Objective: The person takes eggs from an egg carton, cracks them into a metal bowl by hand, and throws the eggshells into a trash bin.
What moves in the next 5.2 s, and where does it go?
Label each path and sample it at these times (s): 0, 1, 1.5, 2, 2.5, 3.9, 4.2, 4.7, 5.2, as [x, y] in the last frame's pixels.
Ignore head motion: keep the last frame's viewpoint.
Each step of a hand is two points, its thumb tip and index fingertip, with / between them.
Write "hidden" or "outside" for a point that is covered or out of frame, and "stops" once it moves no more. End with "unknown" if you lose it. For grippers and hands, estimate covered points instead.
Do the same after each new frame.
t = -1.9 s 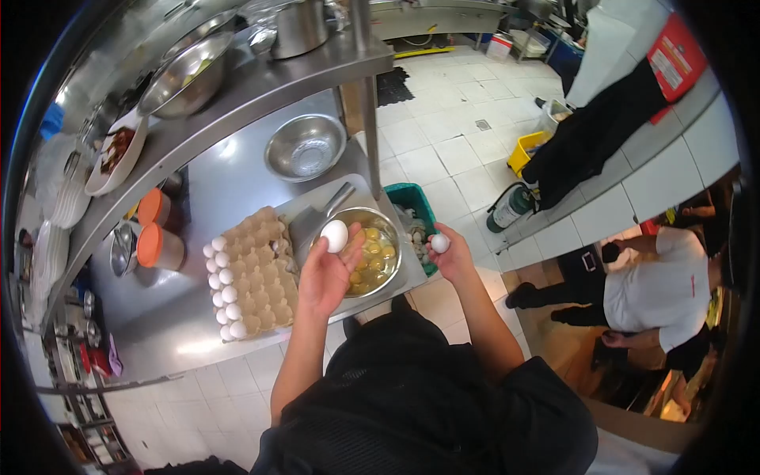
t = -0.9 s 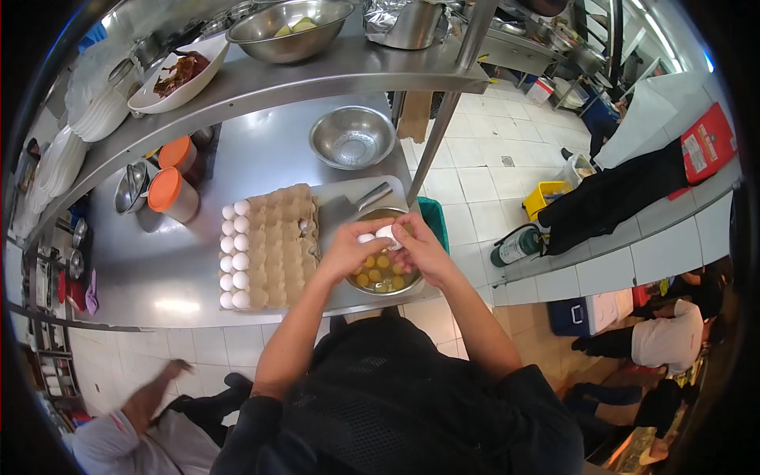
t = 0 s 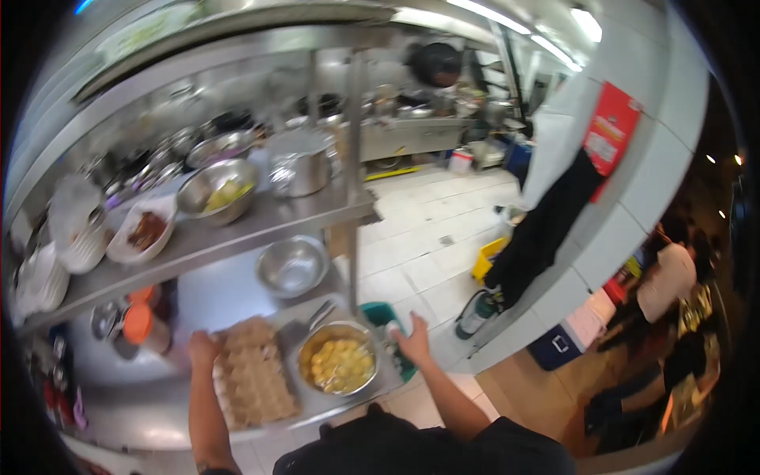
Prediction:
white egg: [395, 331] [349, 335] [353, 325] [337, 344] [341, 345] hidden hidden hidden [349, 341]
white egg: hidden [318, 358] [335, 347] [318, 350] [324, 349] hidden hidden hidden hidden
white egg: [202, 358] [202, 358] [202, 358] [202, 358] [202, 358] hidden hidden hidden [322, 351]
left hand: [222, 334]/[206, 333] [328, 358]/[322, 341] [344, 354]/[337, 333] [335, 344]/[334, 331] [329, 350]/[331, 340] [204, 347]/[199, 349] [202, 349]/[193, 343] [188, 350]/[181, 345] [328, 354]/[323, 338]
right hand: [393, 329]/[414, 309] [345, 343]/[345, 316] [351, 328]/[351, 308] [341, 330]/[341, 336] [342, 351]/[338, 339] [389, 325]/[403, 302] [375, 324]/[389, 297] [362, 333]/[369, 307] [346, 348]/[337, 326]

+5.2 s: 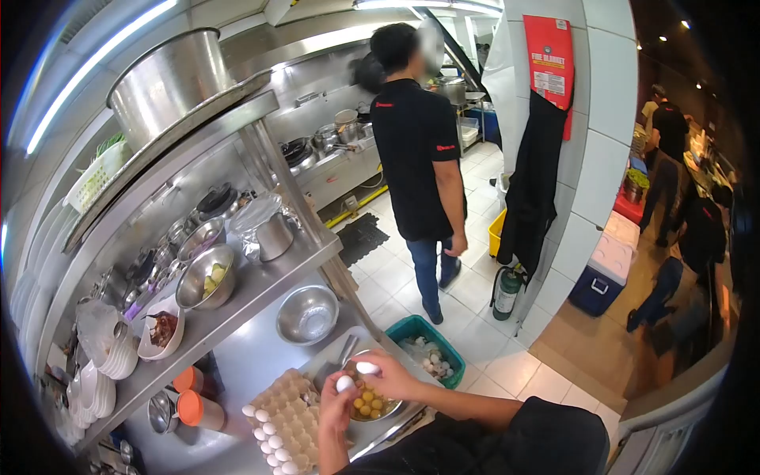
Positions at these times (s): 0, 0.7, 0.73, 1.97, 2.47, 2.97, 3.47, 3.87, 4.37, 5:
white egg: [367, 368] [365, 356] [366, 358] [360, 368] [408, 311] [385, 327] [355, 346] [359, 359] [363, 370] [364, 368]
white egg: [262, 416] [262, 416] [262, 416] [262, 416] [286, 407] [315, 395] [350, 377] [353, 372] [346, 379] hidden
left hand: [354, 385]/[346, 372] [361, 377]/[352, 363] [357, 376]/[348, 362] [349, 380]/[344, 362] [261, 397]/[249, 393] unknown
right hand: [366, 375]/[351, 358] [363, 356]/[358, 343] [364, 352]/[359, 342] [367, 370]/[350, 364] [397, 323]/[401, 304] unknown

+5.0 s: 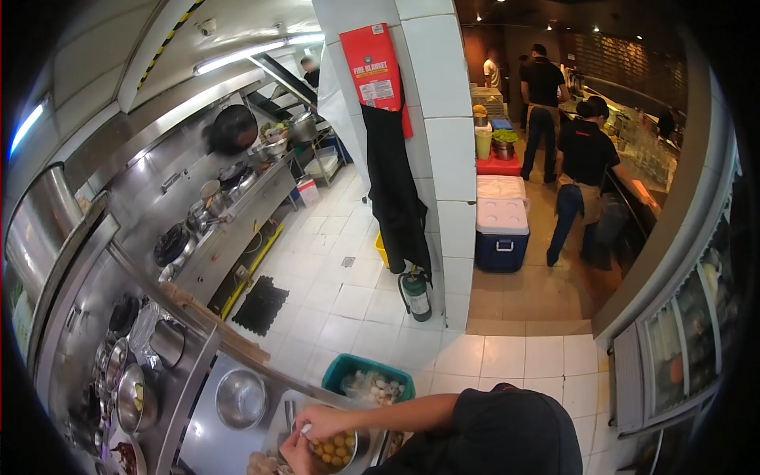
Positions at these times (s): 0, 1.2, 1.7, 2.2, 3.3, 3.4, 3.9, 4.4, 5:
white egg: [306, 427] hidden hidden hidden [302, 405] [294, 405] [304, 407] hidden hidden

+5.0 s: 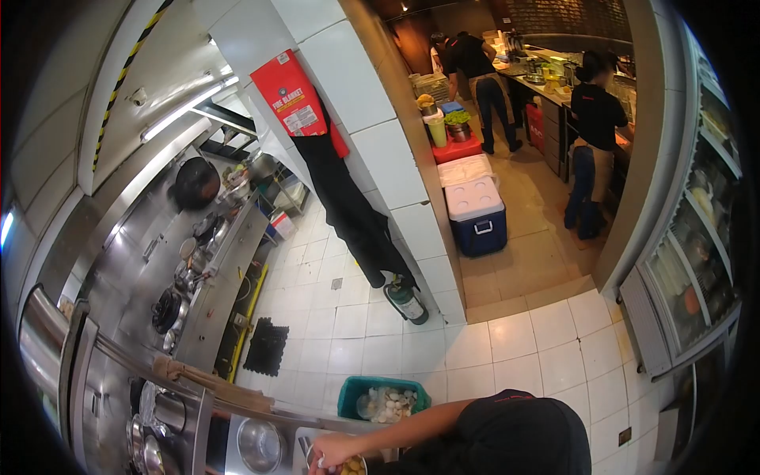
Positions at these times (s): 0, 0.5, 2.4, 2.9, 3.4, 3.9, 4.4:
white egg: hidden hidden hidden [311, 410] [295, 446] [296, 467] [309, 452]

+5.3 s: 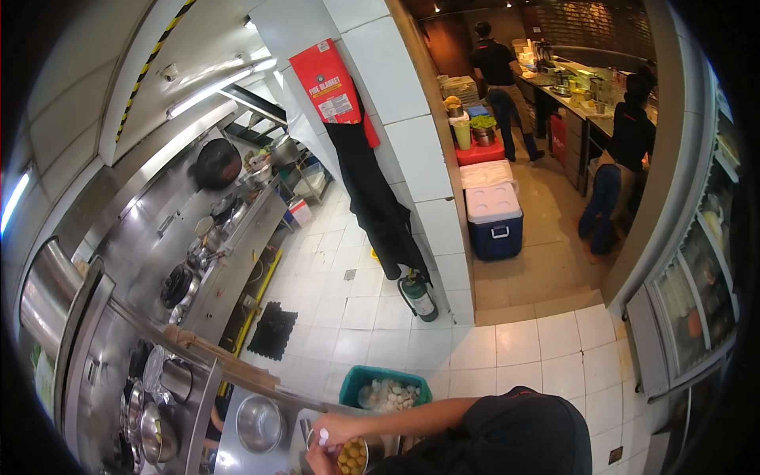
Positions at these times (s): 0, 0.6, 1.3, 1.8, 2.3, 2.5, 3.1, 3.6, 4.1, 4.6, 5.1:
white egg: [324, 433] [322, 434] [312, 397] [437, 370] [323, 392] [309, 437] [328, 434] [326, 437] [320, 441] [317, 433] [400, 382]
white egg: [323, 442] [319, 441] [299, 408] hidden hidden hidden hidden hidden hidden hidden hidden
white egg: hidden hidden outside outside [298, 465] [309, 450] [317, 443] [321, 444] [313, 446] [288, 451] hidden
left hand: [324, 445]/[318, 428] [321, 445]/[319, 429] [300, 410]/[281, 396] outside outside [324, 446]/[310, 439] [320, 448]/[313, 434] [321, 448]/[319, 433] [323, 453]/[318, 434] [310, 445]/[296, 429] outside
right hand: [326, 444]/[318, 434] [325, 447]/[316, 438] [302, 405]/[297, 397] [421, 361]/[421, 358] [322, 402]/[313, 375] [316, 444]/[298, 429] [320, 442]/[316, 435] [325, 446]/[320, 439] [324, 447]/[314, 446] [313, 439]/[305, 433] [388, 371]/[387, 367]

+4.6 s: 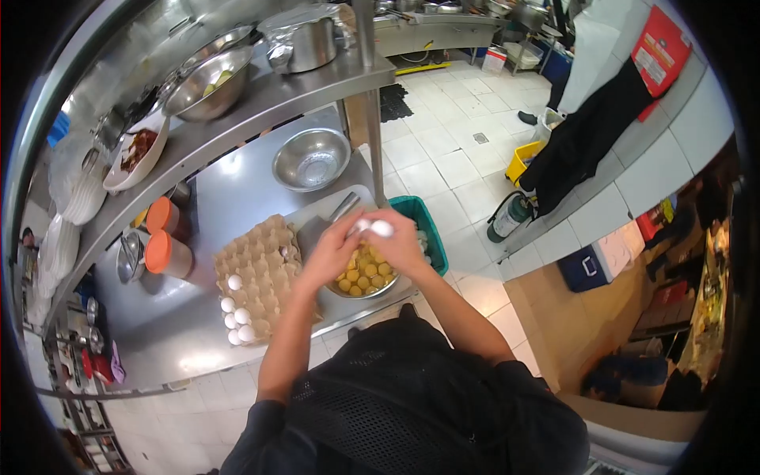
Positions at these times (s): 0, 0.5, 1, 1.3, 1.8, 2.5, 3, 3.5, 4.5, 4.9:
white egg: [381, 228] [462, 261] [419, 249] [373, 235] [388, 223] [382, 234] [393, 237] [441, 227] [360, 239] [384, 242]
white egg: [234, 283] hidden hidden hidden [372, 245] [368, 235] [363, 224] hidden hidden hidden
white egg: [228, 305] [228, 305] [228, 305] [228, 305] [228, 305] [228, 305] [228, 305] [258, 292] [354, 250] [353, 247]
left hand: [361, 231]/[366, 204] [244, 256]/[239, 253] unknown
right hand: [370, 228]/[370, 215] [467, 243]/[467, 239] unknown

